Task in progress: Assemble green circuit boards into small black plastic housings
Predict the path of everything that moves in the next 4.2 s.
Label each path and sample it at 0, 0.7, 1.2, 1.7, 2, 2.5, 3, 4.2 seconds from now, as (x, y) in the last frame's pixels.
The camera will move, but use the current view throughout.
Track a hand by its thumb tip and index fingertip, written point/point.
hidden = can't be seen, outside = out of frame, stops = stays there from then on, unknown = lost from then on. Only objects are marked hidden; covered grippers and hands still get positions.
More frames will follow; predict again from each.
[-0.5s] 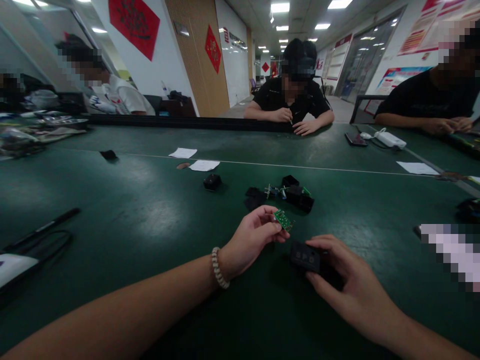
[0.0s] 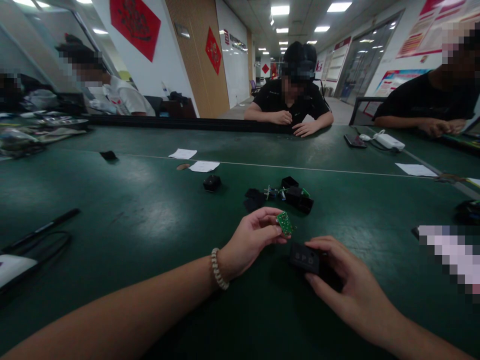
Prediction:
left hand: (288, 231)/(286, 217) (288, 237)/(287, 218) (290, 236)/(288, 217) (292, 239)/(289, 220) (291, 240)/(288, 220) (290, 239)/(288, 221) (288, 227)/(287, 215) (285, 228)/(281, 217)

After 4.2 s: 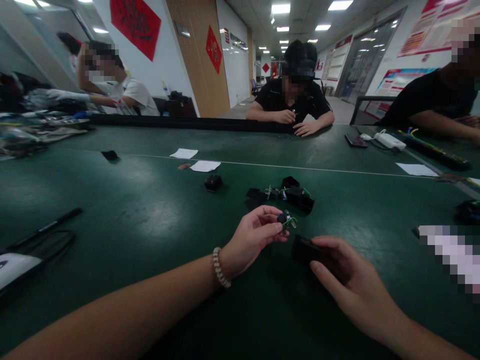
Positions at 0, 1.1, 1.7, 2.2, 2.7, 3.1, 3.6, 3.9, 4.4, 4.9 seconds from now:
small green circuit board: (287, 221) (284, 224) (288, 230) (289, 227) (293, 230) (296, 240) (304, 257) stops
small black plastic housing: (307, 252) (317, 248) (320, 247) (320, 249) (319, 253) (317, 252) (323, 257) stops
left hand: (287, 227)/(283, 216) (292, 237)/(288, 215) (292, 237)/(284, 221) (292, 239)/(291, 217) (292, 241)/(292, 224) (299, 257)/(301, 231) (305, 268)/(314, 249) (302, 269)/(312, 251) stops
right hand: (313, 262)/(309, 247) (316, 258)/(317, 230) (320, 253)/(324, 237) (319, 261)/(317, 241) (317, 262)/(312, 243) (317, 263)/(312, 243) (317, 264)/(312, 244) (317, 264)/(311, 244) (318, 266)/(309, 246) (318, 268)/(308, 248)

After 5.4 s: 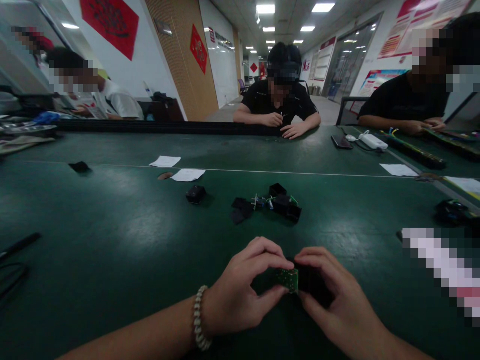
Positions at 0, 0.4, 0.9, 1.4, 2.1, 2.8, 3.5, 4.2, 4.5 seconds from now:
left hand: (283, 287)/(295, 269) (280, 290)/(296, 272) (279, 288)/(296, 271) (279, 289)/(297, 272) (279, 290)/(299, 274) (280, 292)/(300, 273) (280, 297)/(300, 279) (286, 303)/(298, 280) (292, 305)/(301, 277)
right hand: (307, 289)/(295, 266) (309, 292)/(294, 268) (310, 296)/(293, 269) (310, 298)/(292, 270) (309, 298)/(290, 270) (311, 301)/(291, 274) (310, 302)/(290, 274) (309, 299)/(291, 275) (307, 297)/(290, 278)

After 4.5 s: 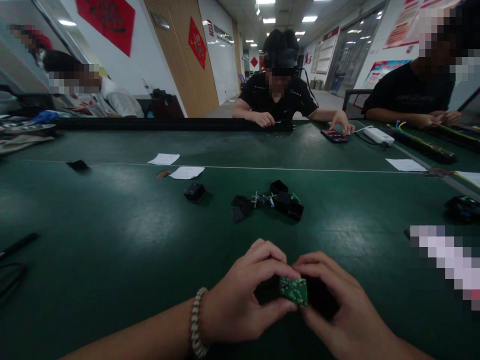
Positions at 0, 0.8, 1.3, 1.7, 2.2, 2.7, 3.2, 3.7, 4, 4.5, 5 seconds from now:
small green circuit board: (293, 290) (292, 285) (295, 277) stops
small black plastic housing: (311, 290) (300, 286) (295, 281) (294, 279) (293, 273) stops
left hand: (293, 308)/(303, 279) (291, 302)/(302, 275) (294, 305)/(298, 259) (292, 294)/(298, 267) (290, 290)/(295, 264) (290, 289)/(295, 265) (290, 294)/(295, 264) stops
right hand: (309, 299)/(292, 279) (307, 300)/(294, 276) (308, 292)/(302, 272) (308, 290)/(301, 270) (306, 285)/(297, 269) (309, 285)/(299, 263) (310, 287)/(302, 277) (312, 287)/(306, 282) stops

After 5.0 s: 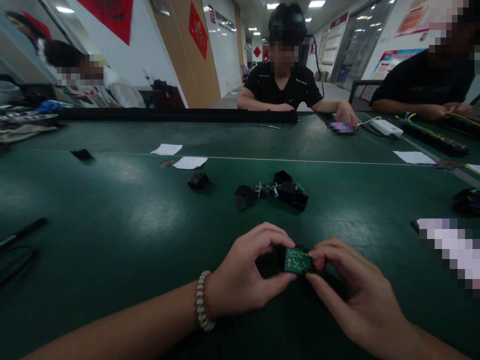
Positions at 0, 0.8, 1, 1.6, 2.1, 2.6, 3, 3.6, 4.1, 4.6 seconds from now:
small black plastic housing: (296, 259) (296, 259) (296, 259) (297, 259) (296, 260) (297, 261) (297, 262) (296, 264) (295, 267) (295, 272)
left hand: (293, 279)/(298, 251) (292, 277)/(298, 250) (292, 278)/(298, 251) (292, 277)/(299, 252) (292, 278)/(298, 251) (293, 278)/(298, 256) (294, 280)/(298, 262) (293, 281)/(296, 267) (293, 283)/(301, 267) (293, 290)/(300, 271)
right hand: (315, 272)/(309, 267) (315, 273)/(309, 266) (315, 274)/(309, 267) (315, 273)/(308, 266) (314, 272)/(308, 265) (314, 274)/(310, 259) (315, 273)/(309, 264) (314, 273)/(307, 265) (312, 274)/(303, 266) (310, 286)/(302, 257)

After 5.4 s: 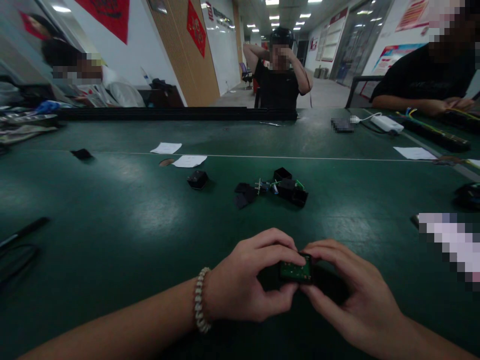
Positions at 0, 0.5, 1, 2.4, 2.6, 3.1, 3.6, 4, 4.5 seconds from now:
small green circuit board: (295, 269) (297, 267) (301, 245) hidden hidden (305, 245) (301, 258) (299, 257) (296, 264)
small black plastic housing: (295, 271) (297, 269) (300, 252) (315, 267) (315, 266) (306, 259) (300, 259) (298, 257) (295, 265)
left hand: (295, 289)/(311, 266) (295, 284)/(312, 264) (293, 281)/(296, 230) (303, 292)/(299, 269) (302, 287)/(300, 268) (295, 281)/(301, 243) (298, 281)/(299, 248) (295, 279)/(300, 248) (293, 282)/(306, 261)
right hand: (310, 280)/(301, 258) (309, 278)/(301, 256) (313, 266)/(311, 235) (315, 241)/(316, 272) (314, 239)/(316, 272) (314, 261)/(314, 255) (313, 272)/(313, 248) (315, 270)/(309, 258) (310, 270)/(304, 261)

